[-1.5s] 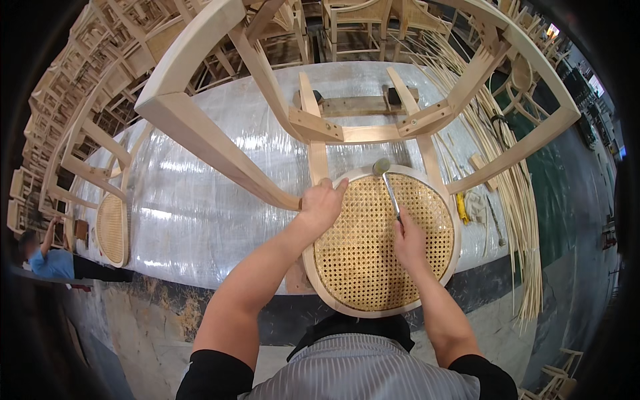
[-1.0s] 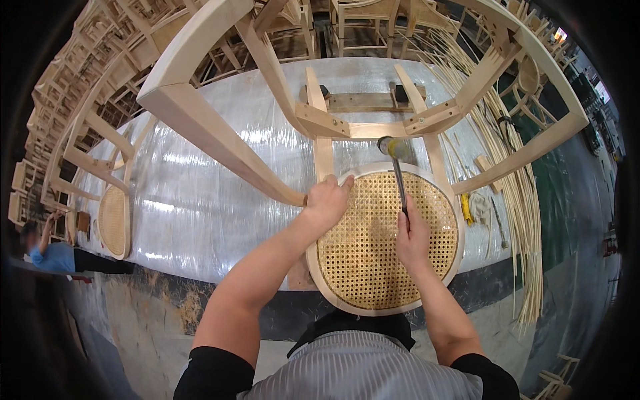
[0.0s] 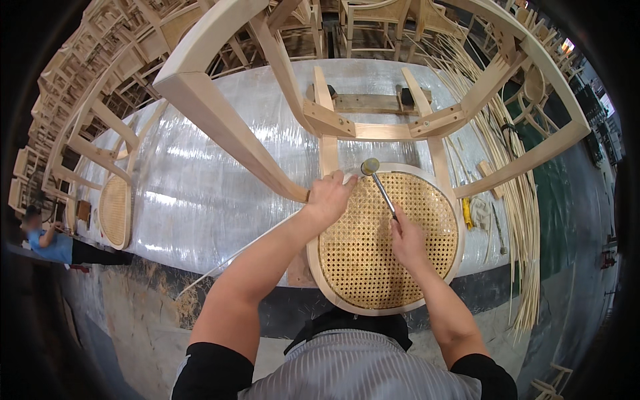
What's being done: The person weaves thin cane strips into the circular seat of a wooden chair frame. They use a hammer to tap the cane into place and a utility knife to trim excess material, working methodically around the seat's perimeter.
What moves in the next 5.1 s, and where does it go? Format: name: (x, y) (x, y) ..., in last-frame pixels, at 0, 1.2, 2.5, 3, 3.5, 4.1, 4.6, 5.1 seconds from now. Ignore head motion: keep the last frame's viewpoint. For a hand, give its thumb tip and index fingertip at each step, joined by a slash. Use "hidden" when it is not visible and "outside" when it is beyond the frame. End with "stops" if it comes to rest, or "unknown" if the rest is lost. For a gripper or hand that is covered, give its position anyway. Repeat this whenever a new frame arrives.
mallet with yellow head and black grip: (383, 193) (393, 191) (411, 178) (373, 204) (396, 178) (394, 178) (398, 190) (405, 179)
long thin cane strip: (285, 220) (325, 203) stops
left hand: (338, 194)/(354, 175) (315, 226)/(326, 197) (318, 222)/(331, 196) (318, 227)/(330, 197) (314, 226)/(326, 197) (309, 228)/(320, 202) (316, 223)/(329, 198) (314, 224)/(325, 198)
right hand: (393, 222)/(394, 204) (400, 220)/(402, 203) (400, 217)/(406, 193) (386, 230)/(385, 209) (397, 216)/(402, 192) (402, 212)/(403, 188) (410, 215)/(412, 192) (407, 210)/(413, 184)

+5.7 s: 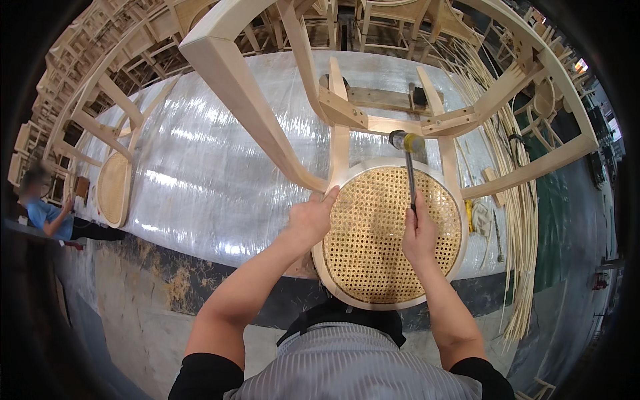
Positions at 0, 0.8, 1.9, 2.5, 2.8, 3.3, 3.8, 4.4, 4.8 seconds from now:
mallet with yellow head and black grip: (411, 176) (374, 196) (363, 206) (372, 202) (369, 204) (363, 209) (360, 212) (356, 221) (362, 218)
long thin cane strip: (332, 192) (328, 203) (327, 205) (324, 206) (326, 206) (327, 217) (323, 219) (326, 219) (321, 231)
left hand: (321, 214)/(335, 187) (320, 232)/(328, 198) (318, 233)/(328, 200) (317, 230)/(325, 201) (319, 232)/(327, 202) (323, 243)/(327, 212) (321, 243)/(322, 212) (323, 244)/(325, 212) (323, 258)/(320, 226)
right hand: (408, 209)/(417, 185) (382, 228)/(384, 204) (370, 238)/(373, 216) (374, 240)/(380, 215) (374, 241)/(377, 218) (373, 241)/(374, 218) (378, 241)/(374, 220) (371, 251)/(368, 227) (374, 252)/(374, 226)

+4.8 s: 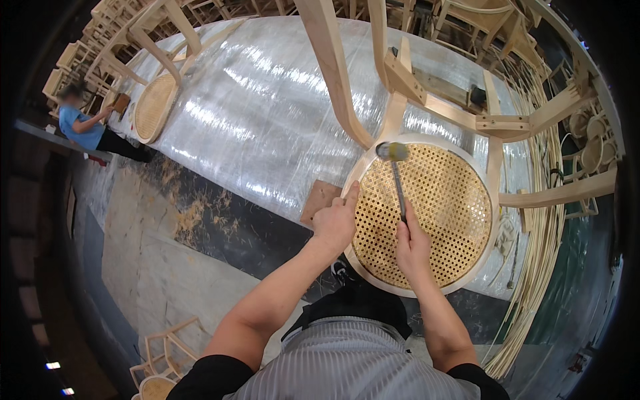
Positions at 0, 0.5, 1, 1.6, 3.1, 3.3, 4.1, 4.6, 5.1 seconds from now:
mallet with yellow head and black grip: (398, 185) (406, 196) (420, 209) (424, 244) hidden (509, 254) (506, 242) stops
long thin cane strip: (353, 188) (355, 188) (354, 188) (330, 212) (319, 247) (310, 260) (310, 230) (306, 200) (301, 153)
left hand: (346, 215)/(354, 182) (348, 211)/(356, 180) (348, 213)/(355, 183) (353, 188)/(359, 169) (374, 174)/(372, 167) (364, 187)/(360, 176) (368, 175)/(357, 182) (364, 167)/(351, 171) (376, 146)/(364, 144)
right hand: (400, 223)/(407, 197) (399, 227)/(407, 202) (414, 243)/(423, 220) (418, 274)/(427, 255) (530, 239)/(525, 243) (504, 254)/(501, 262) (507, 240)/(509, 241) (495, 222)/(493, 217) (493, 220)/(491, 216)

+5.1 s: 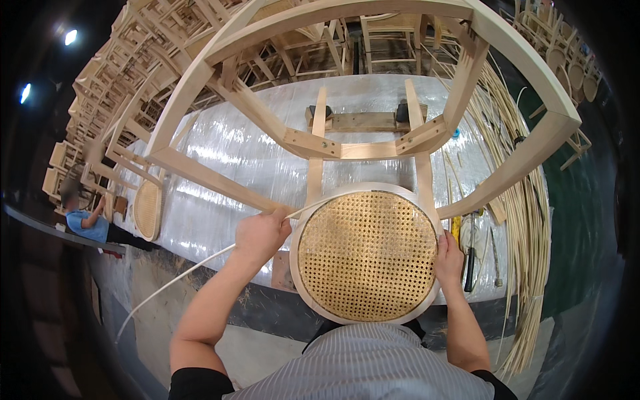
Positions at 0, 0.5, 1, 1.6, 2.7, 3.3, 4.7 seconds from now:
mallet with yellow head and black grip: (472, 245) (472, 245) (472, 245) (472, 245) (512, 210) (513, 217) (513, 217)
long thin cane strip: (232, 247) (213, 292) (342, 332) (322, 364) (450, 279) (443, 281) (459, 273)
yellow utility knife: (456, 229) (456, 229) (456, 229) (456, 229) (456, 229) (456, 229) (485, 216)
small wooden block: (496, 208) (496, 208) (496, 208) (496, 208) (496, 208) (505, 188) (463, 258)
left hand: (288, 222)/(280, 223) (270, 254)/(258, 261) (335, 339)/(324, 345) (397, 334)/(391, 337) (445, 293)/(438, 303) (443, 289)/(440, 299) (462, 271)/(457, 276)
right hand: (443, 234)/(444, 229) (442, 233)/(445, 226) (452, 310)/(453, 303) (472, 268)/(471, 273) (511, 238)/(513, 234) (500, 202)/(505, 183) (475, 220)/(493, 185)

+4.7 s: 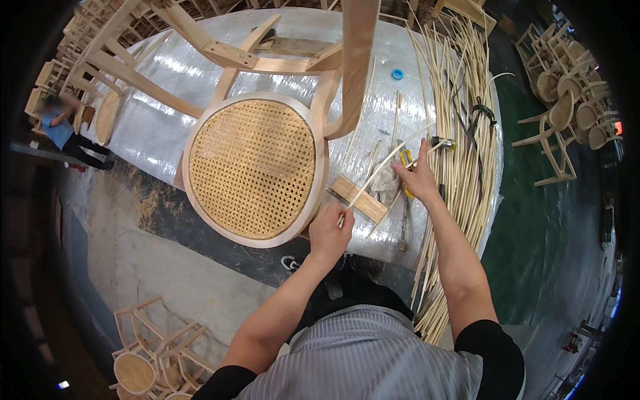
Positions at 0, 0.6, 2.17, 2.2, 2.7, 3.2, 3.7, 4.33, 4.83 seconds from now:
long thin cane strip: (347, 210) (355, 208) (363, 221) (363, 221) (357, 234) (358, 238) (320, 275) (361, 222) (248, 250)
yellow utility knife: (407, 165) (419, 208) (388, 220) (388, 220) (395, 211) (396, 221) (395, 221) (422, 189) (425, 205)
short cane offcut: hidden hidden hidden hidden hidden hidden (410, 168) (410, 168) (329, 221)
left hand: (351, 209)/(343, 213) (358, 210)/(353, 211) (369, 216)/(365, 216) (369, 217)/(365, 216) (375, 211)/(372, 213) (373, 216)/(371, 216) (373, 214)/(371, 216) (362, 221)/(360, 223) (246, 254)/(248, 254)
right hand: (393, 164)/(427, 137) (410, 221)/(416, 211) (393, 231)/(401, 228) (393, 231)/(401, 228) (398, 224)/(408, 220) (401, 231)/(409, 226) (399, 230)/(406, 225) (421, 196)/(432, 187) (406, 196)/(403, 202)

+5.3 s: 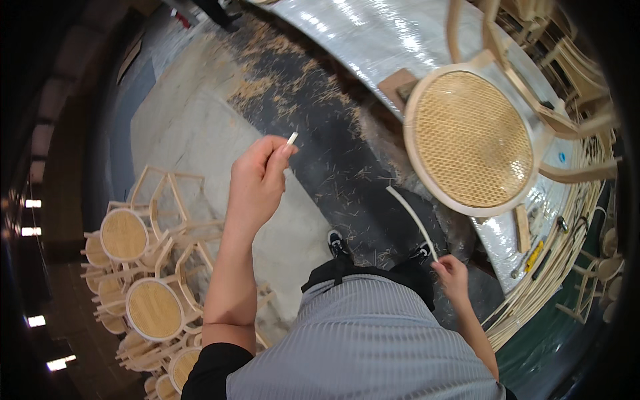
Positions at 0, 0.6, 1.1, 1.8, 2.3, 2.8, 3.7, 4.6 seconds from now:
mallet with yellow head and black grip: (550, 248) (550, 248) (550, 248) (550, 248) (550, 248) (550, 248) (546, 255) (551, 267)
long thin cane strip: (292, 139) (180, 179) (279, 170) (430, 169) (398, 127) (392, 102) (483, 77) (485, 85)
left hand: (287, 145)/(294, 153) (181, 85)/(199, 90) unknown
right hand: (432, 263)/(437, 266) (390, 198)/(386, 204) (386, 226)/(384, 224) (503, 161)/(499, 154) (568, 202)/(564, 203) (524, 192)/(522, 192) (540, 269)/(544, 268) (529, 268)/(524, 271)

